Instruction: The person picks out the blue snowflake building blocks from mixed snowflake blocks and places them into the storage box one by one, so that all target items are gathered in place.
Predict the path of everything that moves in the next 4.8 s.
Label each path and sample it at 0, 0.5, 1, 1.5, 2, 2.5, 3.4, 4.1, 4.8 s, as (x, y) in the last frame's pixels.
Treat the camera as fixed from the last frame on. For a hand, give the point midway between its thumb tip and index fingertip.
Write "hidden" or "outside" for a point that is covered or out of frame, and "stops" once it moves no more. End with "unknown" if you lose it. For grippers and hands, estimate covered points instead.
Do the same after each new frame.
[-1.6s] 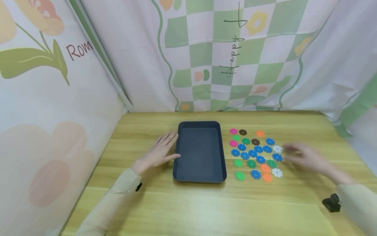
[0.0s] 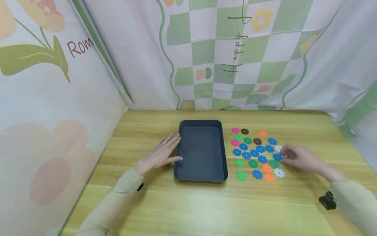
blue snowflake block: (277, 157) (277, 156) (278, 157) (278, 158) (279, 158) (279, 158) (280, 159) (272, 151) (239, 144)
right hand: (288, 159) (286, 158) (287, 158) (289, 159) (289, 159) (288, 160) (289, 160) (282, 154) (250, 147)

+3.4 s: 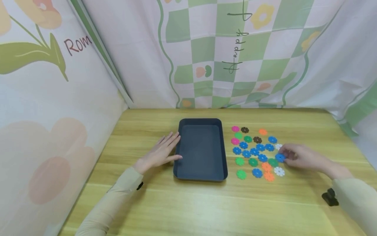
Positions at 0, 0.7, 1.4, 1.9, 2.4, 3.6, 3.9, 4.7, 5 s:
blue snowflake block: (280, 157) (273, 150) (239, 143) (213, 150) (199, 157) (187, 170) stops
right hand: (289, 159) (282, 153) (250, 146) (224, 151) (208, 158) (197, 170) (197, 169) (238, 137) (262, 132)

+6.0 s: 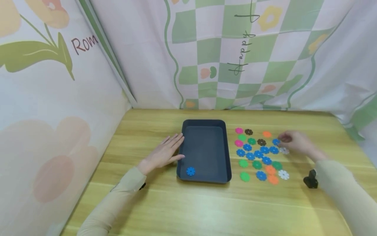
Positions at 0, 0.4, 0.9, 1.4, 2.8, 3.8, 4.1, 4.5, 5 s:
blue snowflake block: (276, 142) (276, 142) (277, 141) (278, 142) (277, 143) (235, 140) (220, 144) (206, 151) (194, 159)
right hand: (285, 142) (285, 143) (285, 143) (285, 145) (285, 146) (244, 143) (229, 145) (214, 151) (202, 159)

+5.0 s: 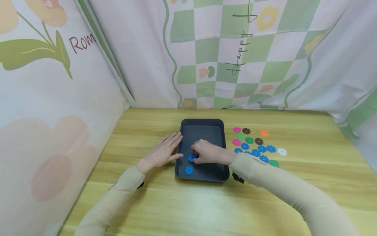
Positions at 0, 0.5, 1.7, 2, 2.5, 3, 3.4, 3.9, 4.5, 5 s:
blue snowflake block: (271, 149) (271, 149) (271, 149) (271, 149) (271, 149) (270, 148) (271, 148) (270, 148) (249, 138) (220, 140)
right hand: (200, 158) (198, 161) (253, 138) (271, 143) (279, 149) (279, 150) (279, 150) (279, 150) (258, 140) (228, 141)

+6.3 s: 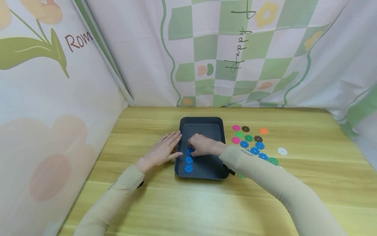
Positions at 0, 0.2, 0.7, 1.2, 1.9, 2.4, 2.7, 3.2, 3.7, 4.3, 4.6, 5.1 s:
blue snowflake block: (260, 146) (260, 146) (260, 146) (260, 146) (260, 146) (260, 145) (260, 145) (259, 144) (258, 144) (244, 134) (230, 130) (209, 130)
right hand: (198, 151) (198, 152) (199, 151) (218, 139) (259, 140) (269, 146) (268, 146) (267, 146) (267, 146) (252, 136) (239, 132) (218, 131)

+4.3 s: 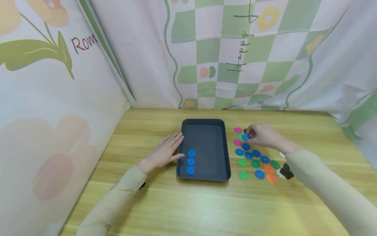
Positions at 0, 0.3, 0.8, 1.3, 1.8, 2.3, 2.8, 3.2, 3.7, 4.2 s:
blue snowflake block: (246, 136) (232, 132) (211, 132) (198, 139) (193, 144) stops
right hand: (254, 139) (240, 134) (220, 133) (207, 139) (202, 144) (201, 145) (201, 144) (213, 140) (241, 138) (267, 154)

